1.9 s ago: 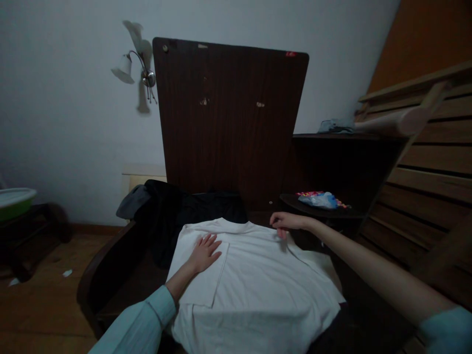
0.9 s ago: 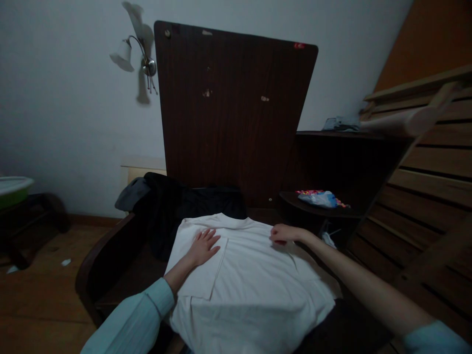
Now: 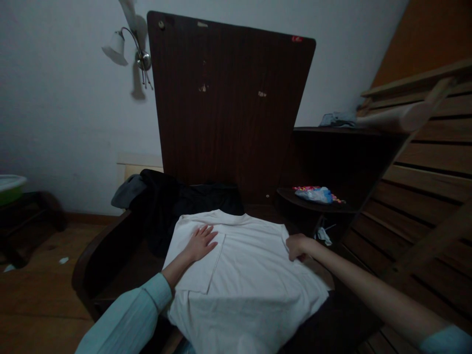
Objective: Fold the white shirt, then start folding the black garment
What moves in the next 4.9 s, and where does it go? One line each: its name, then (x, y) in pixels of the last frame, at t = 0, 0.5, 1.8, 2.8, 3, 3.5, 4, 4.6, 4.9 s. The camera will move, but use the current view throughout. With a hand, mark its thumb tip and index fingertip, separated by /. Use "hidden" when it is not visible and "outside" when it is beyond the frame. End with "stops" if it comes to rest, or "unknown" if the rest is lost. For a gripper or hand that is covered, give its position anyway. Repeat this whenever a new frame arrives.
white shirt: (243, 277) (241, 277) (234, 277) (233, 286) (233, 285) (234, 282) (229, 279) (233, 282) (235, 283)
left hand: (216, 243)/(217, 234) (214, 243)/(215, 235) (155, 245)/(149, 251) (192, 231)/(193, 222) (201, 228)/(197, 222) (193, 219)/(196, 221) (186, 215)/(184, 214) (177, 224)/(181, 223) (177, 221)/(178, 223)
right hand: (293, 260)/(296, 258) (269, 215)/(270, 228) unknown

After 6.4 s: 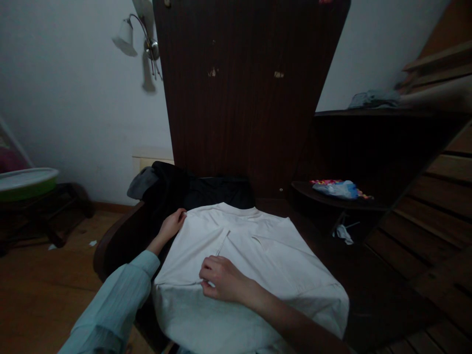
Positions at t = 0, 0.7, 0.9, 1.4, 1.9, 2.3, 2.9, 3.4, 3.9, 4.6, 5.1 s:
left hand: (185, 215)/(186, 213) (192, 214)/(194, 211) (230, 237)/(232, 234) (282, 280)/(283, 280) (290, 286)/(290, 285) (286, 285)/(285, 284) (265, 253)/(266, 252) (257, 241)/(258, 240) (256, 246)/(254, 245) (251, 243)/(251, 244) (287, 299)/(286, 293)
right hand: (203, 284)/(204, 284) (277, 223)/(276, 229) (279, 222)/(275, 221) (287, 221)/(281, 221) (289, 220)/(285, 221) (289, 220)/(285, 220) (293, 219)/(285, 216) (292, 219)/(285, 218) (286, 218)/(286, 221) (283, 226)/(279, 224) (282, 236)/(280, 225)

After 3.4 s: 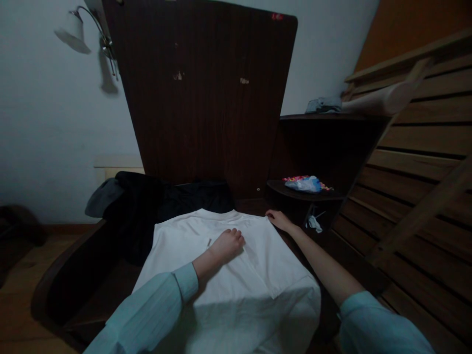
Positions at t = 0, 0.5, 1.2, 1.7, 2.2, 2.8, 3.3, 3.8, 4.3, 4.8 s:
left hand: (238, 244)/(238, 243) (237, 250)/(235, 249) (232, 248)/(232, 248) (268, 299)/(267, 293) (268, 290)/(267, 291) (265, 295)/(267, 294) (231, 257)/(237, 251) (178, 251)/(173, 239) (167, 242)/(167, 236) (156, 232)/(157, 233)
right hand: (270, 218)/(264, 217) (265, 217)/(265, 220) (262, 226)/(258, 224) (262, 236)/(260, 224) (261, 236)/(260, 225) (259, 229)/(258, 227) (253, 231)/(254, 221) (251, 232)/(252, 223) (251, 233)/(251, 223) (208, 238)/(207, 238)

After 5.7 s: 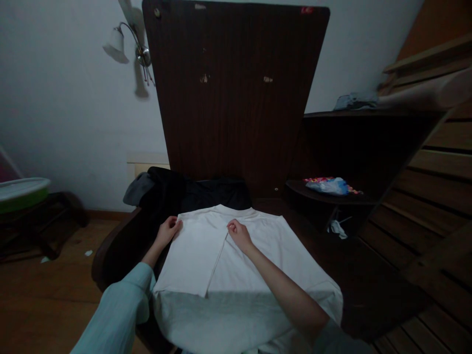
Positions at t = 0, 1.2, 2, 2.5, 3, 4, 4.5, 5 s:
white shirt: (242, 277) (245, 277) (247, 278) (247, 278) (252, 278) (256, 279) stops
left hand: (182, 221)/(180, 222) (204, 228)/(206, 223) (184, 263)/(180, 266) (174, 274)/(174, 275) unknown
right hand: (230, 230)/(226, 230) (222, 235)/(217, 238) (223, 237)/(217, 233) (220, 230)/(216, 229) (227, 213)/(225, 212) (230, 219)/(224, 218) (231, 220)/(228, 209) (235, 215)/(236, 217)

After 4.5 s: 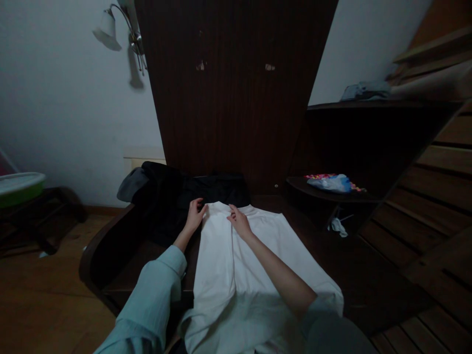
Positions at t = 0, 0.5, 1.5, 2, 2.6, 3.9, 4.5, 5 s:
left hand: (206, 205)/(204, 199) (204, 207)/(205, 206) (202, 209)/(203, 209) (200, 208)/(202, 207) (201, 210)/(206, 208) (202, 212)/(203, 206) (235, 239)/(240, 232) (254, 249)/(262, 241)
right hand: (229, 217)/(226, 206) (232, 212)/(234, 213) (231, 215)/(231, 215) (232, 214)/(231, 214) (230, 213)/(227, 216) (225, 221)/(223, 214) (241, 213)/(241, 210) (281, 221)/(287, 221)

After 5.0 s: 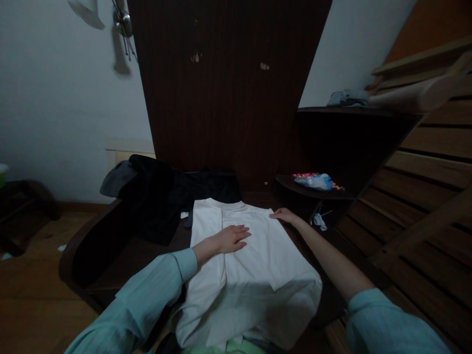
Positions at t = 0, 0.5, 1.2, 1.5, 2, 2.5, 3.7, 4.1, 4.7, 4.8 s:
white shirt: (242, 273) (239, 274) (238, 273) (229, 273) (229, 273) (228, 273) (227, 271) (229, 269) (235, 250) (234, 251)
left hand: (244, 244)/(252, 236) (242, 224)/(246, 225) (241, 223)/(245, 220) (241, 208)/(247, 205) (234, 213)/(239, 208) (225, 226)/(231, 219) (200, 215)/(196, 215) (204, 212)/(203, 211) (218, 201)/(220, 186) (220, 209)/(222, 199)
right hand: (270, 217)/(275, 217) (244, 217)/(249, 219) (296, 278)/(296, 275) (280, 283)/(270, 273) (253, 297)/(244, 275) (248, 249)/(243, 235) (245, 217)/(249, 219) (248, 214)/(245, 209) unknown

